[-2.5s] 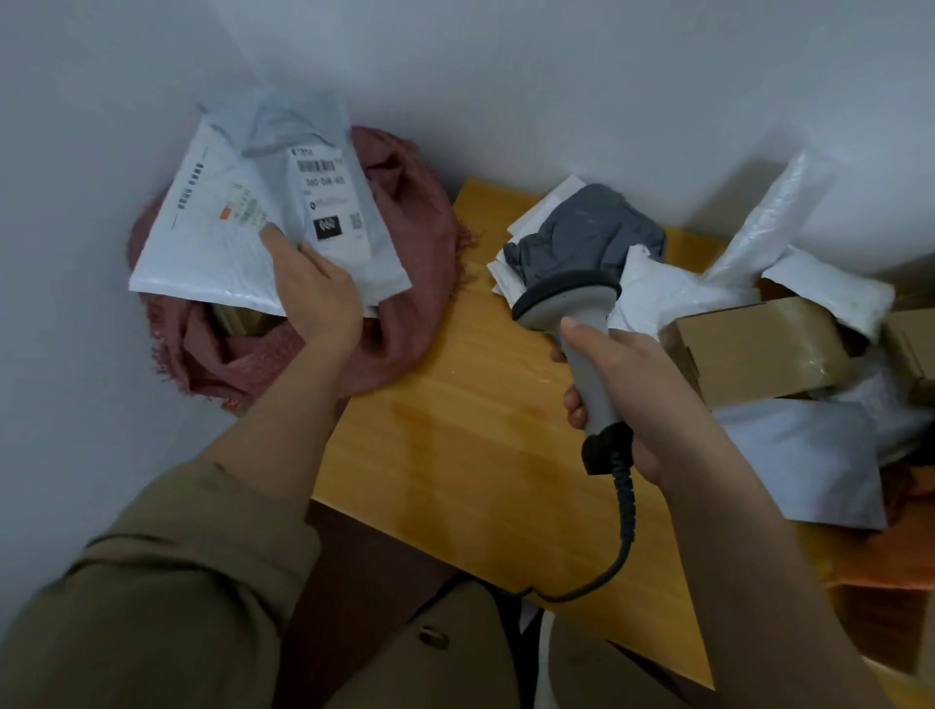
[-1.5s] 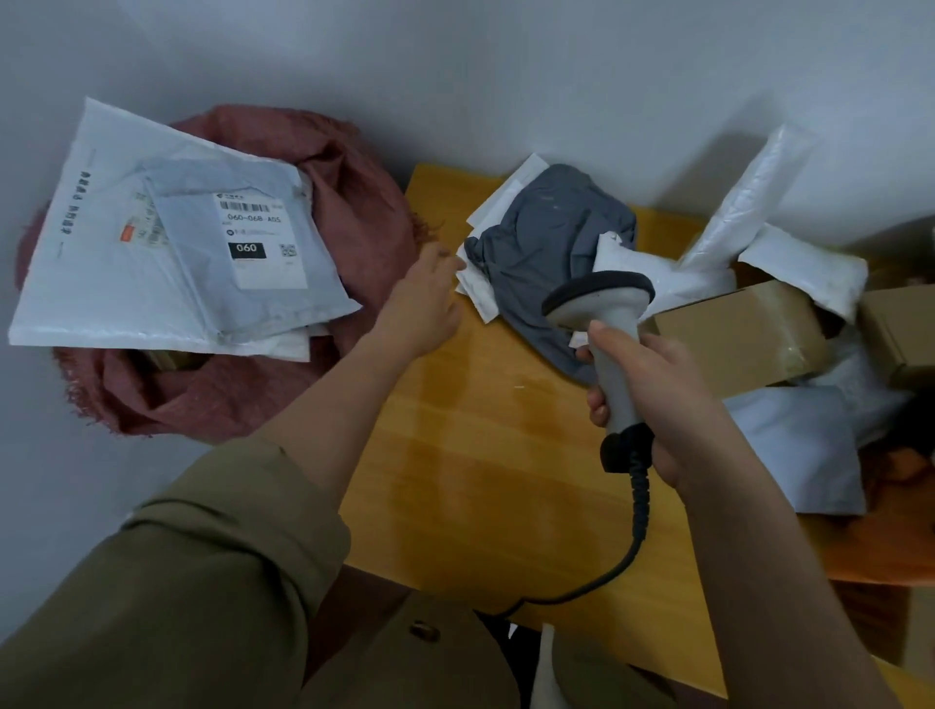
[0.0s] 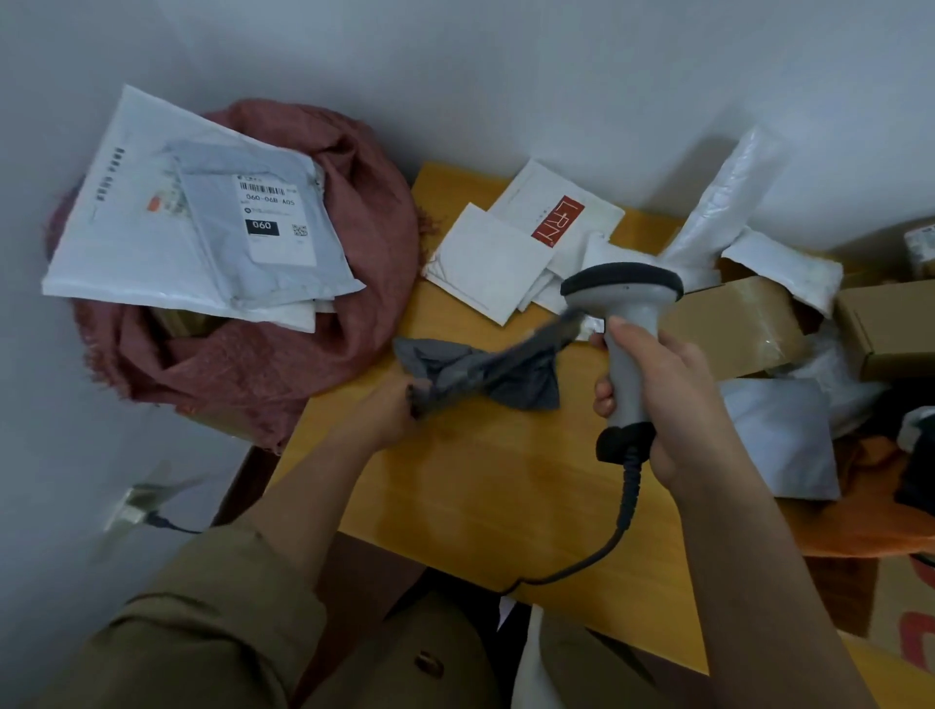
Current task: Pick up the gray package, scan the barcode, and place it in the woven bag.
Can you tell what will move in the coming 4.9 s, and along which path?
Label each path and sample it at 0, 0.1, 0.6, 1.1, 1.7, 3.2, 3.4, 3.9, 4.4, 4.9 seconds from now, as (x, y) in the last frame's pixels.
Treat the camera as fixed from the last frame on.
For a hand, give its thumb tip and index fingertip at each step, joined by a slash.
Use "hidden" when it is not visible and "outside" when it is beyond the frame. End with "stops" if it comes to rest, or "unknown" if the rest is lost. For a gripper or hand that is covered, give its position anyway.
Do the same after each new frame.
gray barcode scanner: (625, 344) (618, 355) (604, 376) (594, 395) (594, 401) (567, 359) (550, 354) (553, 345) (579, 316) (639, 342)
dark gray plastic package: (485, 373) (489, 401) (493, 415) (493, 406) (484, 403) (239, 153) (206, 175) (220, 202) stops
left hand: (415, 412)/(420, 410) (397, 408)/(408, 406) (485, 473)/(492, 405) (486, 480)/(508, 380) (503, 454)/(446, 382) (235, 223)/(195, 211) (268, 228)/(168, 264) (297, 284)/(189, 265) (456, 321)/(452, 294) (506, 329)/(479, 260)
right hand: (604, 317)/(597, 335) (597, 329)/(587, 351) (584, 347)/(575, 372) (584, 358)/(566, 386) (579, 362)/(564, 391) (540, 330)/(533, 353) (520, 329)/(518, 349) (524, 319)/(524, 342) (552, 290)/(548, 313) (616, 317)/(609, 341)

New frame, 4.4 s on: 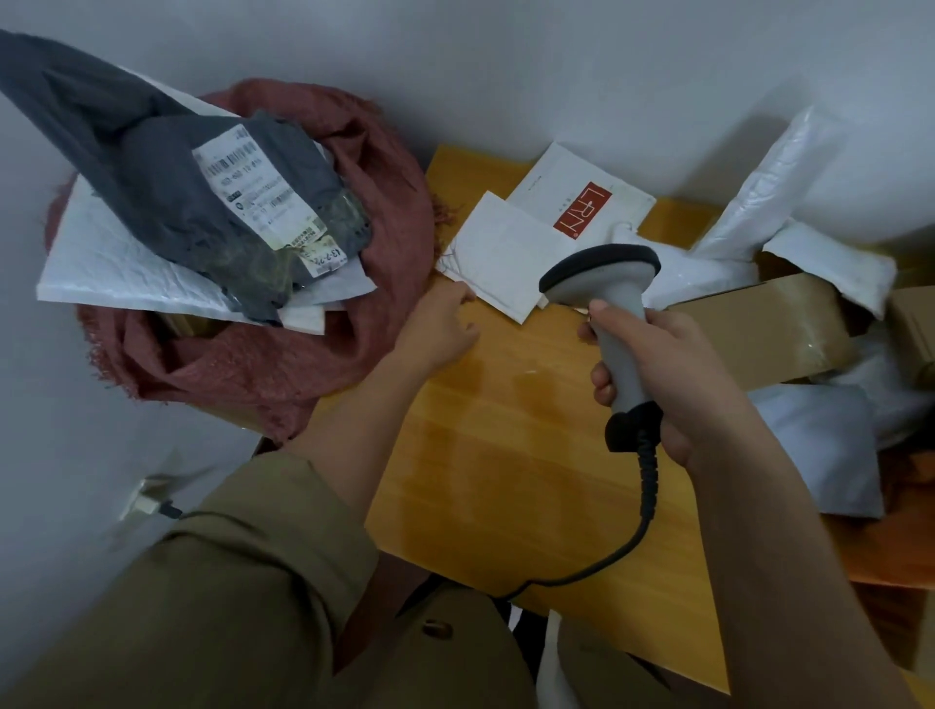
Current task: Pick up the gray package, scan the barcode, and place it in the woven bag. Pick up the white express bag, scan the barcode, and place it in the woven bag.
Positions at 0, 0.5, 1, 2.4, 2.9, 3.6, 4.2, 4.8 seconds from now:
gray barcode scanner: (615, 329) (679, 355) (655, 357) (632, 406) (625, 399) (654, 403) (660, 405) (655, 390)
small white express envelope: (500, 254) (512, 256) (516, 322) (534, 415) (528, 408) (527, 407) (527, 408) (509, 385)
left hand: (475, 321)/(470, 292) (526, 327)/(498, 253) (513, 364)/(511, 337) (522, 460)/(499, 402) (526, 458)/(476, 422) (528, 457)/(480, 427) (527, 458)/(478, 427) (489, 420)/(470, 414)
right hand: (586, 300)/(580, 323) (655, 328)/(644, 352) (633, 331)/(622, 355) (635, 367)/(606, 400) (621, 356)/(595, 387) (650, 355)/(616, 392) (655, 357)/(619, 395) (644, 342)/(612, 377)

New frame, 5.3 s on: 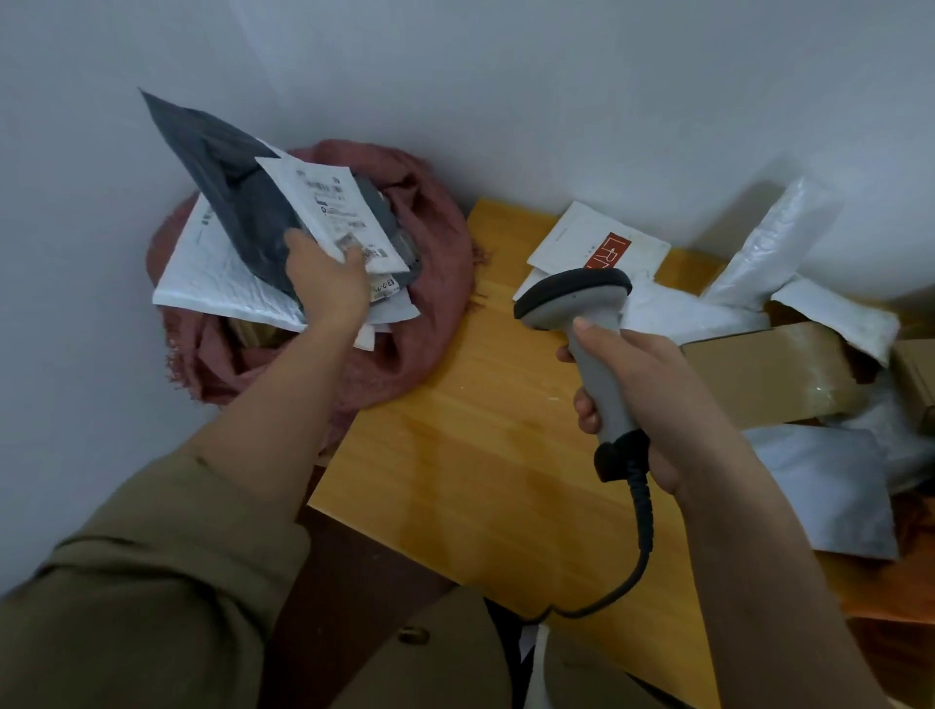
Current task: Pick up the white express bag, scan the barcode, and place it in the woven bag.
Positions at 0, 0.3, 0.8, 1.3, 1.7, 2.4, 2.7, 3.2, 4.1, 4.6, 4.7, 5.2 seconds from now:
gray barcode scanner: (593, 352) (610, 361) (614, 354) (627, 344) (587, 320) (497, 292) (553, 268) (567, 324) (792, 410) (748, 401) (749, 404) (726, 399)
small white express envelope: (333, 215) (348, 183) (355, 194) (415, 248) (416, 252) (403, 255) (410, 274) (404, 264) (403, 272) stops
white padded express bag: (681, 314) (681, 314) (681, 314) (681, 314) (681, 314) (681, 314) (681, 314) (681, 314) (691, 321) (638, 354) (627, 367) (612, 398)
red woven bag: (321, 300) (321, 300) (321, 300) (321, 300) (321, 300) (321, 300) (372, 276) (343, 292) stops
left hand: (347, 238)/(317, 237) (347, 226)/(353, 216) (402, 263)/(380, 228) (416, 288)/(403, 272) (410, 319)/(404, 256) (366, 287)/(395, 276) (389, 311)/(399, 295) (433, 300)/(430, 308) (633, 367)/(650, 352) (591, 397)/(595, 398) (586, 413)/(584, 411) (559, 408)/(560, 411)
right hand: (569, 316)/(559, 347) (586, 329)/(576, 357) (592, 323)/(583, 351) (608, 313)/(597, 340) (552, 326)/(554, 315) (462, 297)/(472, 290) (516, 270)/(527, 269) (530, 333)/(555, 314) (749, 411)/(778, 393) (707, 409)/(739, 380) (708, 411)/(740, 387) (686, 407)/(698, 389)

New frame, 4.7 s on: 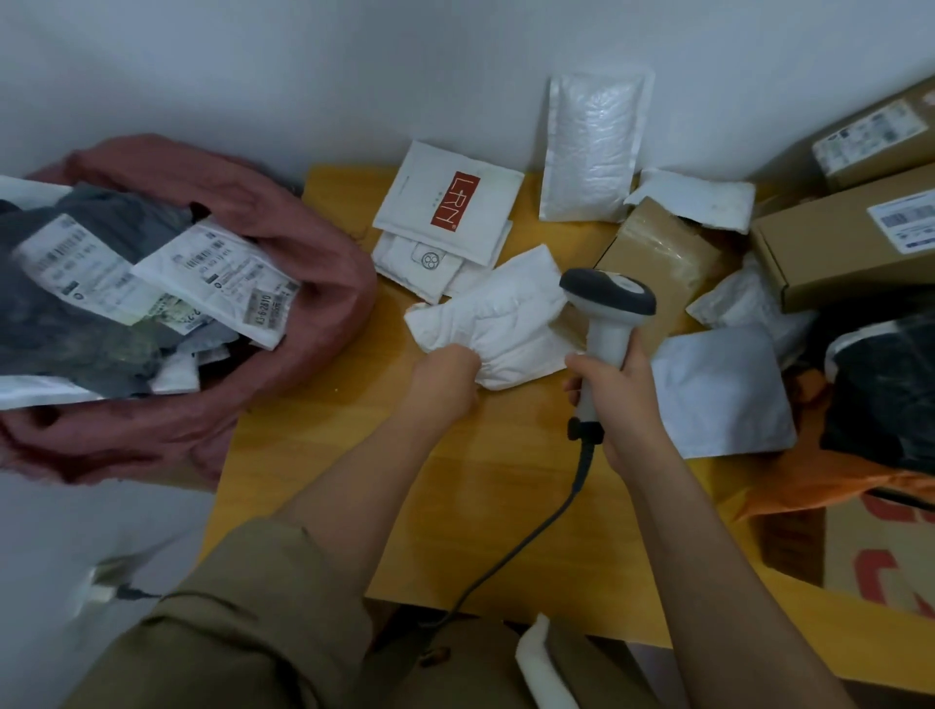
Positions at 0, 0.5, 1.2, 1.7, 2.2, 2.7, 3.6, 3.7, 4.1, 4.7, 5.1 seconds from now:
gray barcode scanner: (603, 336) (569, 343) (545, 365) (540, 368) (549, 358) (491, 391) (533, 369) (532, 369) (546, 360) stops
white padded express bag: (494, 322) (469, 366) (456, 410) (458, 411) (468, 412) (432, 402) (460, 376) stops
left hand: (468, 381)/(466, 379) (417, 394)/(418, 398) (488, 414)/(470, 365) (501, 429)/(470, 369) (425, 457)/(484, 435) (404, 418)/(401, 411) (436, 397)/(416, 393) (438, 397)/(416, 396) (439, 401)/(420, 403) stops
right hand: (568, 354)/(591, 321) (532, 363)/(541, 339) (516, 376)/(523, 360) (514, 376)/(519, 359) (517, 371)/(520, 353) (471, 358)/(466, 381) (513, 327)/(499, 365) (515, 324)/(503, 364) (526, 312)/(509, 350) (525, 309)/(502, 344) (524, 307)/(500, 346)

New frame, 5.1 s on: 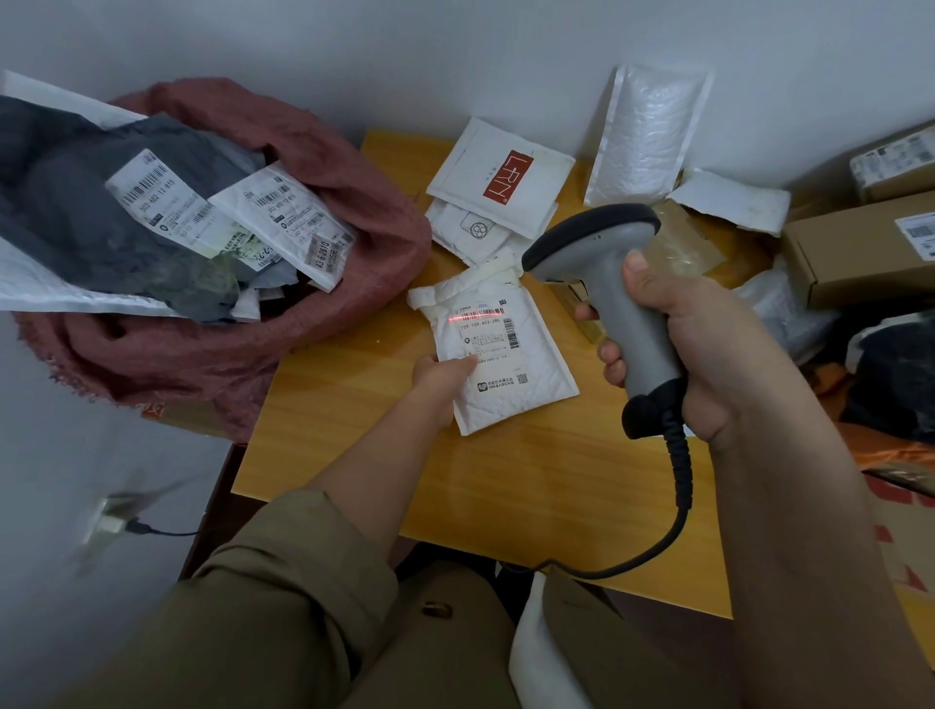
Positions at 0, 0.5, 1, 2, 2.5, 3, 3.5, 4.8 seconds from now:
gray barcode scanner: (619, 300) (599, 243) (525, 229) (641, 227) (658, 244) (650, 265) (626, 313) (621, 353)
white padded express bag: (495, 345) (501, 292) (207, 181) (258, 213) stops
white envelope with red logo: (501, 175) (501, 175) (501, 175) (501, 175) (501, 173) (486, 238) (483, 287) (494, 380)
left hand: (478, 361)/(458, 362) (472, 314)/(458, 298) (239, 207)/(145, 198) (505, 256)/(516, 240) (508, 270)/(517, 219) (515, 245)/(510, 244) (410, 275)/(406, 275) (483, 426)/(456, 399)
right hand: (612, 250)/(580, 287) (568, 226)/(553, 231) (492, 217)/(485, 220) (616, 219)/(620, 218) (633, 235)/(636, 235) (625, 255)/(627, 251) (598, 304)/(602, 300) (592, 342)/(592, 345)

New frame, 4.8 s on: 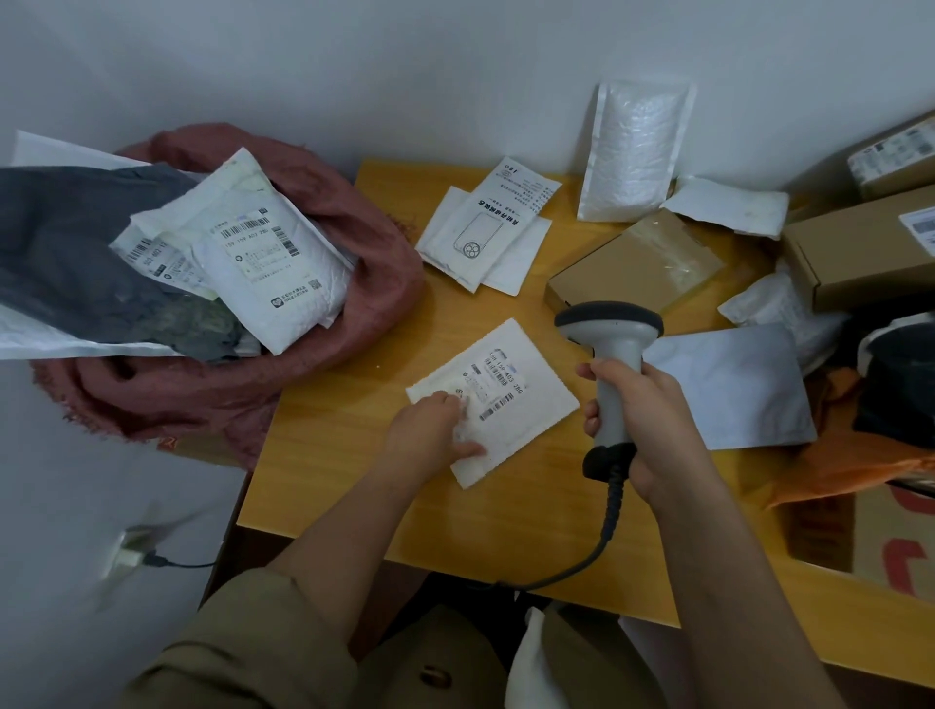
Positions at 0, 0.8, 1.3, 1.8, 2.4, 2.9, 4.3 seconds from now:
gray barcode scanner: (614, 370) (586, 373) (585, 375) (589, 374) (608, 353) (539, 313) (620, 281)
white envelope with red logo: (492, 401) (494, 408) (490, 390) (493, 390) (504, 368) (230, 238) (272, 246)
left hand: (484, 448)/(456, 421) (500, 447)/(497, 373) (497, 416)/(424, 364) (495, 432)/(431, 405) (490, 403)/(483, 387) (268, 284)/(269, 277) (487, 308)/(486, 263)
right hand: (583, 359)/(584, 362) (556, 362)/(560, 366) (574, 337)/(557, 365) (578, 336)/(557, 359) (593, 317)/(566, 337) (501, 275)/(497, 301) (599, 256)/(590, 273)

